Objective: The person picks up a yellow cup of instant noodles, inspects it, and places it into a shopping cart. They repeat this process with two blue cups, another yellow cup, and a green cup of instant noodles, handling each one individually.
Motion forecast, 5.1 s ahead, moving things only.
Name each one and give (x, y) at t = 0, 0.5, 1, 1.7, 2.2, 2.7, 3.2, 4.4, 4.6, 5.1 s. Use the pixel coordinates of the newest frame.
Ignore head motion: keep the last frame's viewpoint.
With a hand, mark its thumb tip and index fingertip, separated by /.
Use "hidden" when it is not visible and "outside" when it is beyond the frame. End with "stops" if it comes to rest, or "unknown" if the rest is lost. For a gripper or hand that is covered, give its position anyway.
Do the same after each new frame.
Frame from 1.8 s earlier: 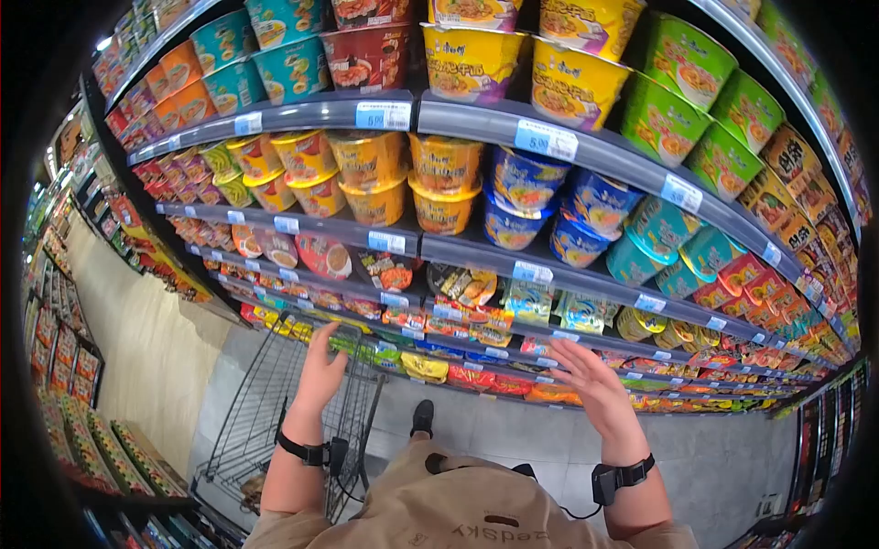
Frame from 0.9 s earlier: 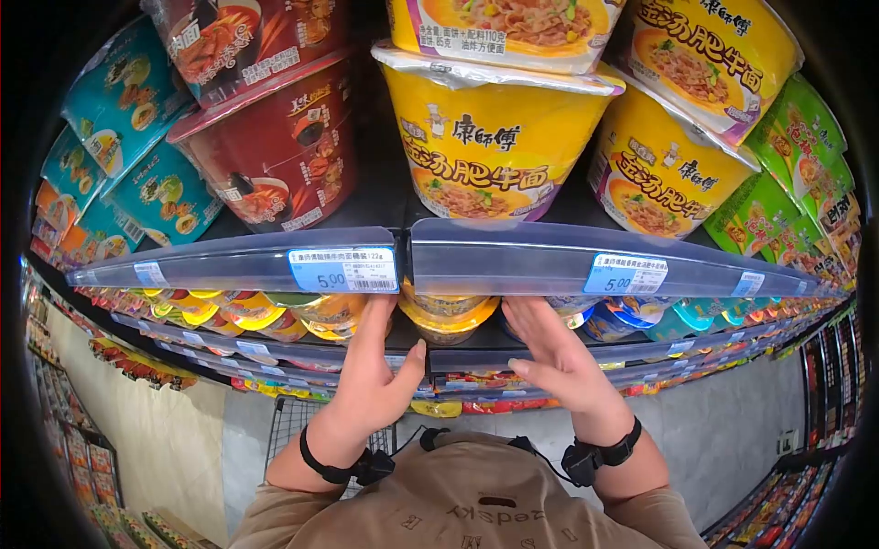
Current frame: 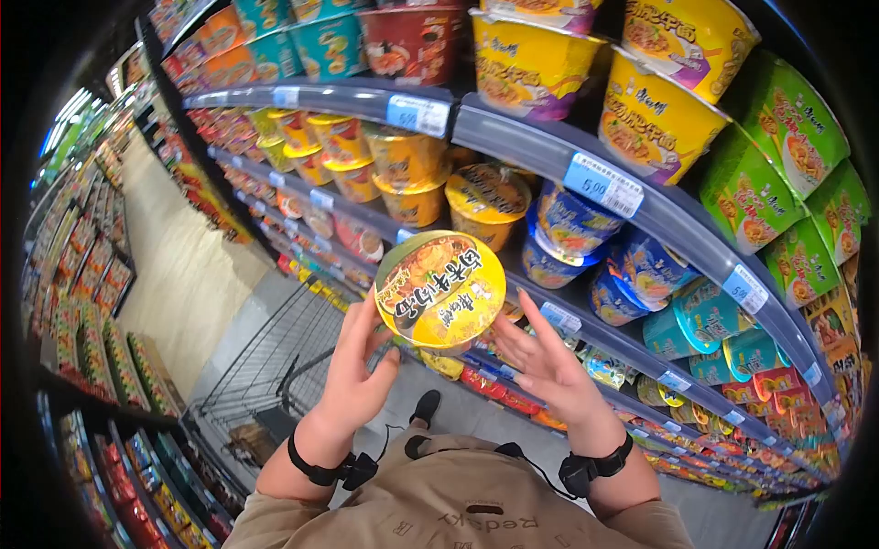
yellow instant noodle cup: (439, 292) (345, 395) (249, 439) (283, 427) (328, 425) (331, 425) (330, 427) (330, 427) hidden hidden
left hand: (391, 357)/(377, 284) (315, 449)/(302, 394) (236, 465)/(224, 438) (272, 437)/(274, 434) (324, 436)/(326, 440) (321, 433)/(330, 438) (266, 434)/(272, 426) (341, 400)/(350, 388) (396, 390)/(405, 376) (463, 346)/(475, 323)
right hand: (514, 383)/(519, 296) (410, 436)/(394, 384) (279, 448)/(273, 422) (289, 416)/(289, 415) (322, 413)/(332, 415) (335, 418)/(340, 414) (313, 391)/(317, 393) (563, 470)/(554, 457) (605, 470)/(595, 457) (619, 427)/(611, 394)

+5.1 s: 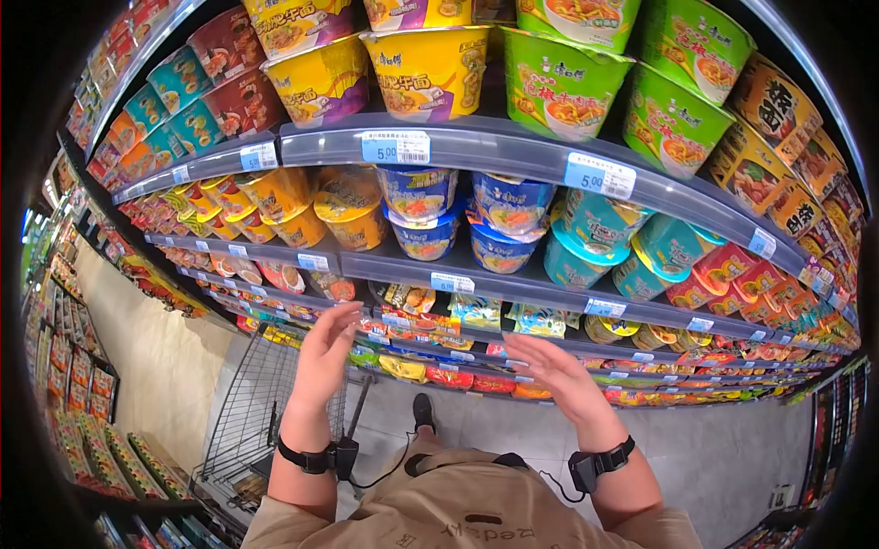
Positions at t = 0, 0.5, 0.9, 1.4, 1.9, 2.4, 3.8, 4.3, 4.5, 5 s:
blue instant noodle cup: (418, 191) (418, 191) (406, 205) (409, 217) (407, 368) (332, 424) (246, 480) (293, 458) (303, 462) (301, 462)
left hand: (353, 332)/(359, 309) (363, 205)/(362, 167) (364, 202)/(373, 181) (352, 265)/(343, 216) (356, 418)/(347, 373) (306, 476)/(290, 437) (250, 501)/(251, 493) (294, 475)/(302, 475) stops
right hand: (533, 367)/(517, 338) (453, 276)/(451, 212) (441, 257)/(442, 205) (477, 319)/(470, 237) (488, 420)/(466, 352) (402, 463)/(374, 404) (248, 475)/(252, 467) (290, 452)/(296, 450) (305, 457)/(313, 454) (305, 455)/(311, 452)

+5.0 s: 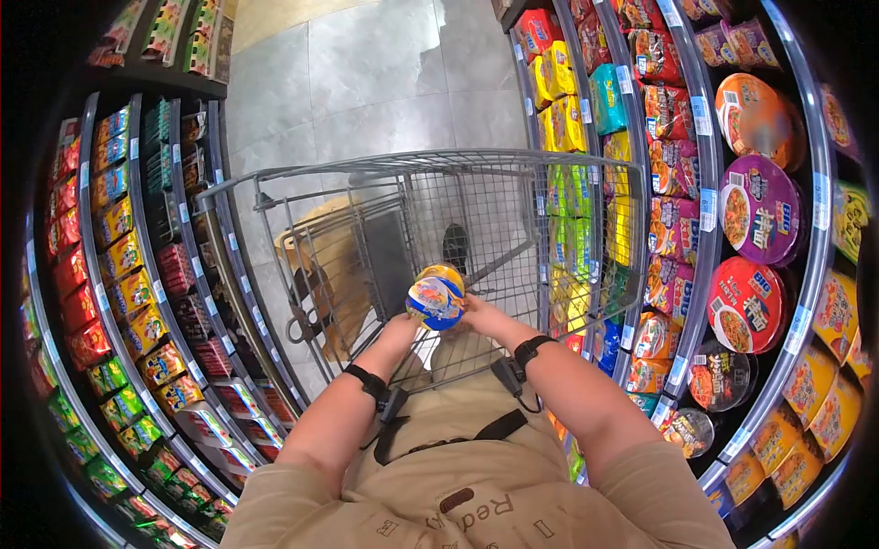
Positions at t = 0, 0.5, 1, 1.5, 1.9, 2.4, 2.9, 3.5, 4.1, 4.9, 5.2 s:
blue instant noodle cup: (698, 548) (698, 548) (698, 548) (698, 548) (698, 548) (698, 548) (698, 548) outside outside outside outside
left hand: (420, 317)/(424, 317) (360, 377)/(364, 363) (344, 423)/(353, 415) (472, 474)/(481, 466) (582, 507)/(588, 501) (632, 537)/(640, 535) outside/(705, 548) (702, 541)/(710, 539) outside outside outside
right hand: (456, 318)/(455, 301) (496, 338)/(492, 322) (528, 461)/(525, 448) (546, 499)/(545, 487) (555, 528)/(557, 520) outside/(597, 545) outside outside outside outside outside

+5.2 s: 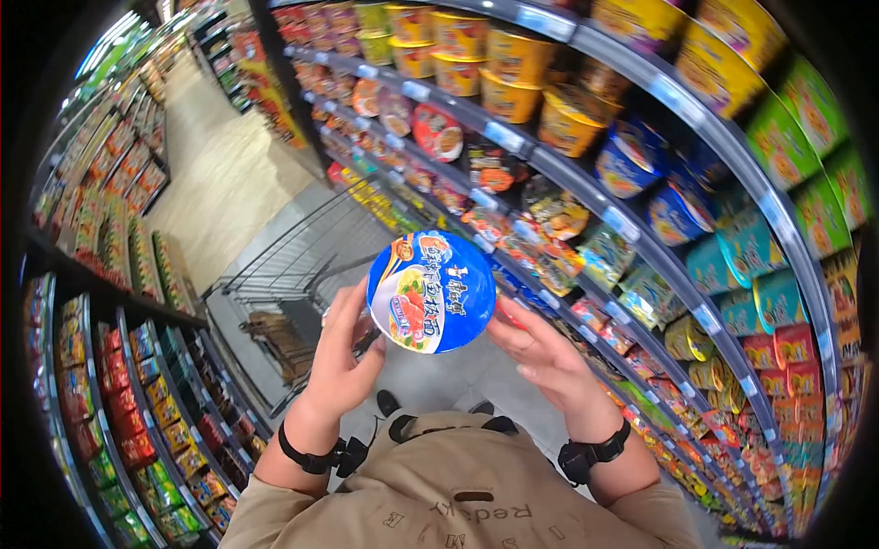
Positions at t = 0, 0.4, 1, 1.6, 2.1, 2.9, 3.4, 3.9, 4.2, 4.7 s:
blue instant noodle cup: (431, 291) (265, 319) (278, 340) (316, 318) (322, 314) stops
left hand: (375, 345)/(374, 276) (245, 357)/(235, 313) (261, 353)/(265, 338) (303, 326)/(306, 330) (310, 318)/(309, 324) (261, 331)/(266, 326) (274, 337)/(279, 326) (351, 326)/(360, 314) (459, 327)/(471, 312) (559, 314)/(570, 296)
right hand: (523, 372)/(504, 300) (311, 341)/(306, 314) (290, 331)/(298, 329) (325, 307)/(326, 311) (330, 305)/(331, 309) (340, 271)/(340, 273) (432, 341)/(428, 337) (522, 391)/(515, 382) (599, 437)/(592, 427) (641, 432)/(636, 421)

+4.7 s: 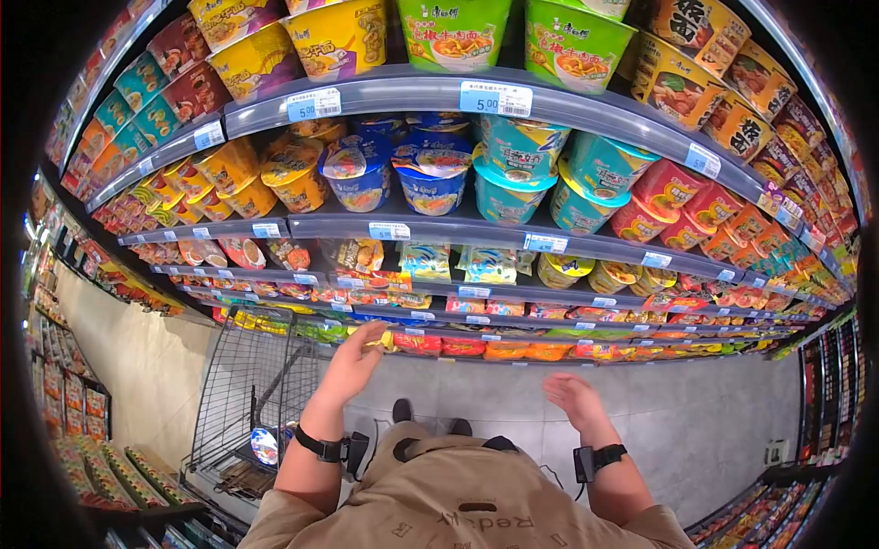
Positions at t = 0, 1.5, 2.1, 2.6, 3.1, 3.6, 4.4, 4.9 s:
blue instant noodle cup: (431, 180) (428, 187) (423, 201) (399, 324) (291, 395) (199, 457) (219, 411) (275, 398)
left hand: (379, 349)/(382, 326) (403, 211)/(389, 169) (391, 252)/(376, 203) (369, 370)/(352, 315) (278, 436)/(255, 393) (202, 486)/(186, 462) (211, 425)/(213, 421) (268, 407)/(273, 410)
right hand: (565, 382)/(554, 374) (458, 229)/(469, 178) (470, 269)/(472, 206) (470, 363)/(456, 311) (343, 410)/(329, 377) (210, 460)/(214, 441) (217, 398)/(223, 394) (270, 387)/(277, 391)

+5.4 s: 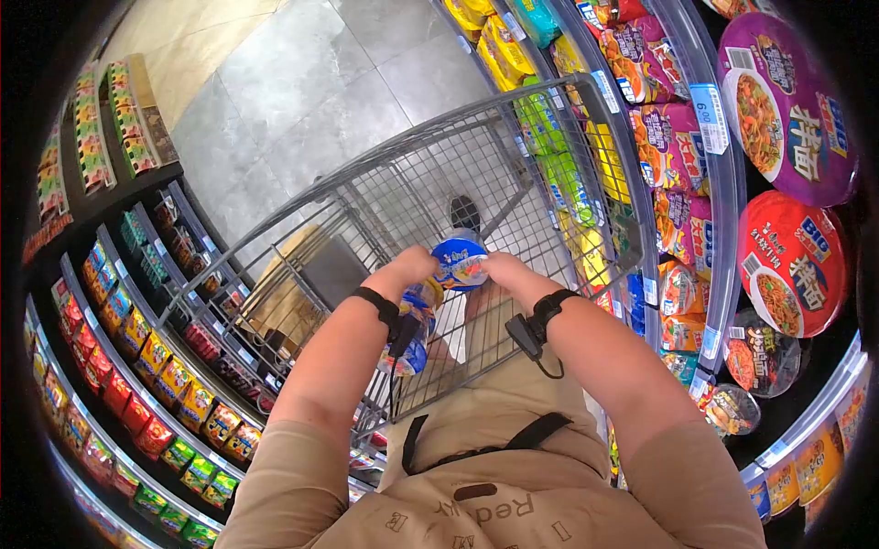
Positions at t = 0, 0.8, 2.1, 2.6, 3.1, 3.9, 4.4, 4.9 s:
blue instant noodle cup: (759, 501) (759, 501) (759, 501) (759, 501) (759, 501) (751, 505) (740, 530) outside
left hand: (436, 268)/(426, 268) (265, 437)/(255, 412) (536, 528)/(515, 530) (640, 521)/(621, 528) (703, 515)/(693, 521) (744, 507)/(770, 488) (716, 532)/(742, 526) outside
right hand: (475, 267)/(475, 270) (514, 341)/(500, 326) (611, 523)/(610, 527) (624, 519)/(622, 524) (672, 521)/(672, 526) (720, 525)/(748, 502) outside/(729, 530) outside/(672, 543)

